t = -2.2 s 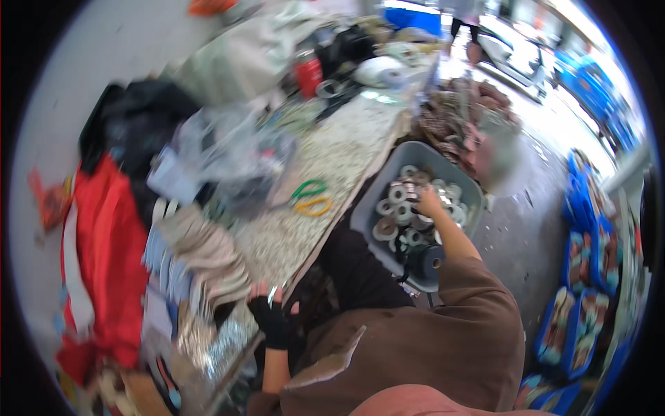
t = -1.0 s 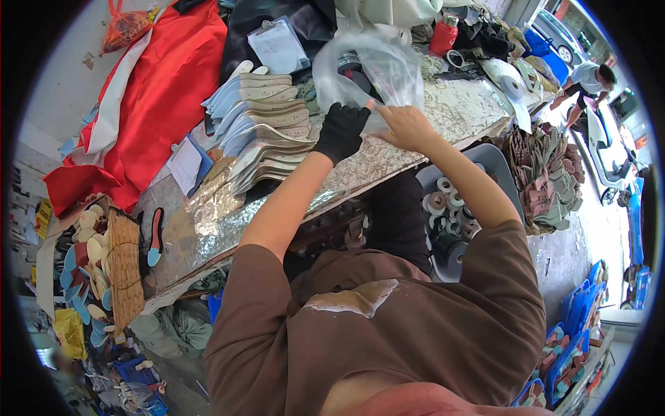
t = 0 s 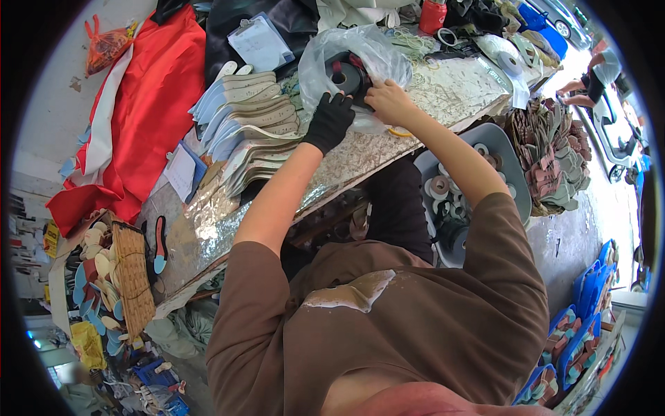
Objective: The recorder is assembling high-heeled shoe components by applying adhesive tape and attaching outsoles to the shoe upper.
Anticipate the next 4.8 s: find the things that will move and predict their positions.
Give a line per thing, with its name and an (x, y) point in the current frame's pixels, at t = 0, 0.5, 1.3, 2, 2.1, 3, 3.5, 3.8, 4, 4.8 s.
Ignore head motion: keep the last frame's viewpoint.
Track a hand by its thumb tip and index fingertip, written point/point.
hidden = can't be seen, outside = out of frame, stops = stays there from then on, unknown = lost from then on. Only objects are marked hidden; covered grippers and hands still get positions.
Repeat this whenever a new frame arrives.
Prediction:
clear plastic bag of tape rolls: (353, 75) (356, 75) (354, 73) (347, 61) (348, 61) (348, 62) (340, 72) stops
black tape roll: (348, 79) (348, 79) (339, 77) (366, 74) (368, 73) (439, 80) (324, 151) (316, 163) (317, 166) (319, 172)
left hand: (343, 117)/(346, 113) (343, 122)/(355, 107) (337, 112)/(347, 96) (346, 105)/(348, 85) (345, 106)/(348, 86) (311, 86)/(316, 72) (355, 173)/(307, 126) (341, 181)/(294, 143) (342, 183)/(297, 144) (336, 188)/(309, 152)
right hand: (374, 116)/(368, 104) (362, 100)/(367, 90) (356, 99)/(371, 98) (385, 61)/(376, 62) (395, 57)/(383, 56) (462, 74)/(440, 68) (346, 155)/(343, 142) (333, 174)/(335, 160) (337, 172)/(337, 161) (347, 173)/(345, 168)

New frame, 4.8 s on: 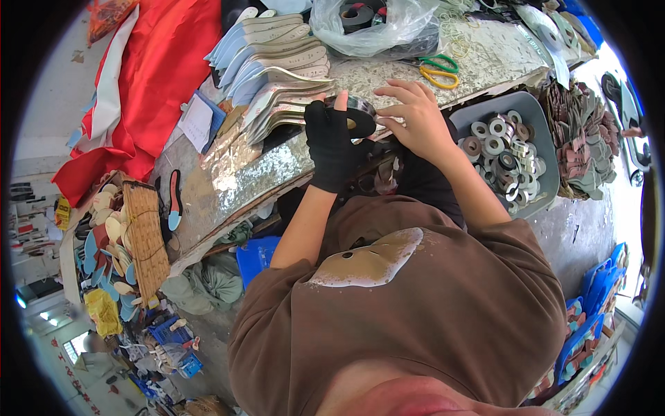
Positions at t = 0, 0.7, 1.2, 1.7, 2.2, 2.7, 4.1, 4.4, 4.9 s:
black tape roll: (353, 118) (358, 117) (359, 128) (375, 135) (369, 128) (371, 126) (358, 134) (356, 132) (359, 139)
left hand: (371, 137)/(344, 94) (371, 137)/(354, 95) (370, 143)/(364, 102) (379, 158)/(383, 115) (386, 150)/(365, 99) (388, 148)/(365, 96) (367, 153)/(367, 111) (366, 154)/(361, 110) (365, 159)/(367, 117)
right hand: (386, 120)/(383, 115) (388, 122)/(389, 119) (388, 134)/(387, 130) (398, 145)/(400, 144) (386, 133)/(389, 126) (390, 127)/(389, 124) (387, 133)/(387, 132) (389, 132)/(387, 130) (386, 139)/(385, 138)

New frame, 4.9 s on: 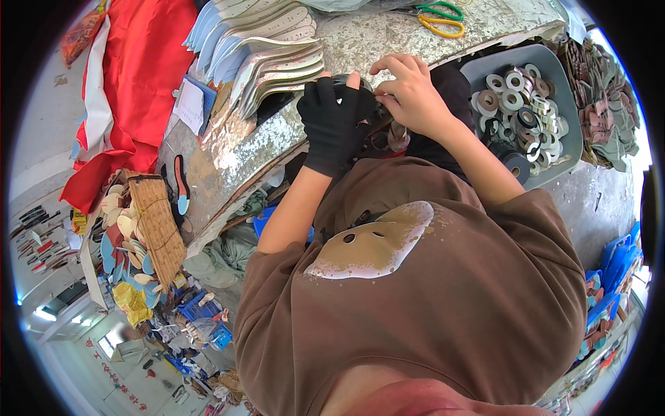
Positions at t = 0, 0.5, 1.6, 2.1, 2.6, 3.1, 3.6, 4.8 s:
black tape roll: (351, 100) (356, 109) (387, 84) (351, 85) (451, 114) (437, 70) (465, 113) (467, 97)
left hand: (363, 121)/(356, 75) (369, 130)/(356, 82) (383, 106)/(368, 67) (325, 82)/(335, 67) (442, 107)/(441, 86) (416, 83)/(418, 74) (450, 103)/(454, 82) (443, 94)/(441, 69)
right hand: (382, 97)/(382, 96) (386, 91)/(389, 88) (400, 94)/(404, 97) (554, 175)/(554, 174) (498, 105)/(493, 89) (449, 75)/(446, 66) (473, 102)/(464, 95) (472, 100)/(467, 93)

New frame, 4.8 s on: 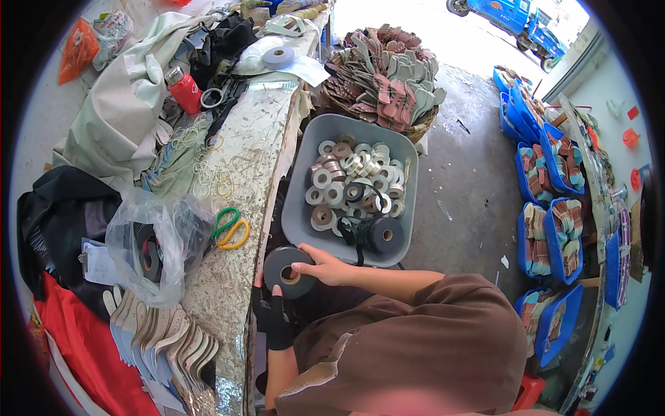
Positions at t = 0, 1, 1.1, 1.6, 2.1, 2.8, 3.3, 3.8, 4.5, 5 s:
black tape roll: (290, 272) (294, 279) (295, 281) (297, 285) (311, 270) (275, 87) (263, 92) stops
left hand: (277, 289)/(262, 271) (267, 291)/(266, 278) (267, 291)/(268, 278) (267, 289)/(269, 282) (229, 301)/(231, 300) (262, 264)/(259, 262) (271, 305)/(263, 297) (245, 398)/(235, 397) (256, 393)/(258, 384) (251, 387)/(252, 380)
right hand: (294, 272)/(291, 263) (296, 265)/(289, 268) (296, 265)/(289, 269) (295, 270)/(286, 274) (320, 278)/(309, 268) (284, 97)/(265, 86) (311, 139)/(299, 130) (280, 352)/(264, 339) (227, 284)/(218, 282) (242, 222)/(225, 218)

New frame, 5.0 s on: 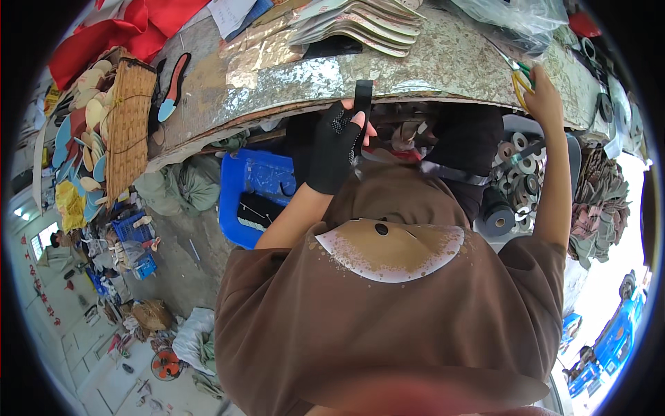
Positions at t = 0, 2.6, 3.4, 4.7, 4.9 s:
green and yellow scissors: (516, 74) (500, 62) stops
stack of beige and blue insoles: (355, 21) (355, 21) outside (363, 7) (363, 7)
left hand: (362, 113)/(367, 111) (366, 96)/(362, 91) (333, 9)/outside (419, 85)/(417, 87) (389, 66)/(386, 65)

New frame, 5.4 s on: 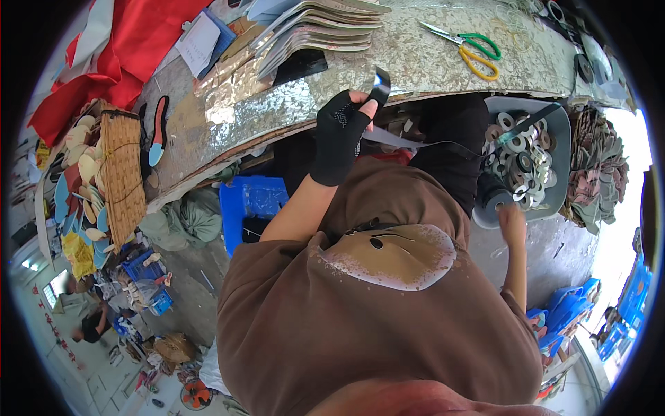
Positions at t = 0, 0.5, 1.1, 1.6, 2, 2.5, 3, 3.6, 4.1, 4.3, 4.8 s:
green and yellow scissors: (467, 48) (467, 48) (467, 48) (467, 48) (467, 48) (467, 48) (467, 48) (462, 47) (463, 114) (447, 153) (444, 145)
stack of beige and blue insoles: (317, 26) (317, 26) (317, 26) (317, 26) (317, 20) (321, 8) (320, 22) stops
left hand: (372, 107)/(371, 103) (362, 125)/(365, 118) (375, 130)/(372, 121) (372, 121)/(369, 114) (301, 71)/(295, 59) (293, 45)/(295, 34) (383, 112)/(383, 111) (388, 132)/(373, 108) (363, 119)/(349, 94) (364, 115)/(353, 90) (391, 129)/(391, 127)
right hand: (497, 210)/(500, 213) (369, 103)/(373, 112) (394, 124)/(383, 115) (399, 103)/(394, 105) (410, 89)/(402, 94) (414, 80)/(398, 80) (460, 59)/(463, 49) (485, 59)/(472, 37) (460, 130)/(460, 102) (456, 164)/(426, 146) (446, 164)/(426, 139)

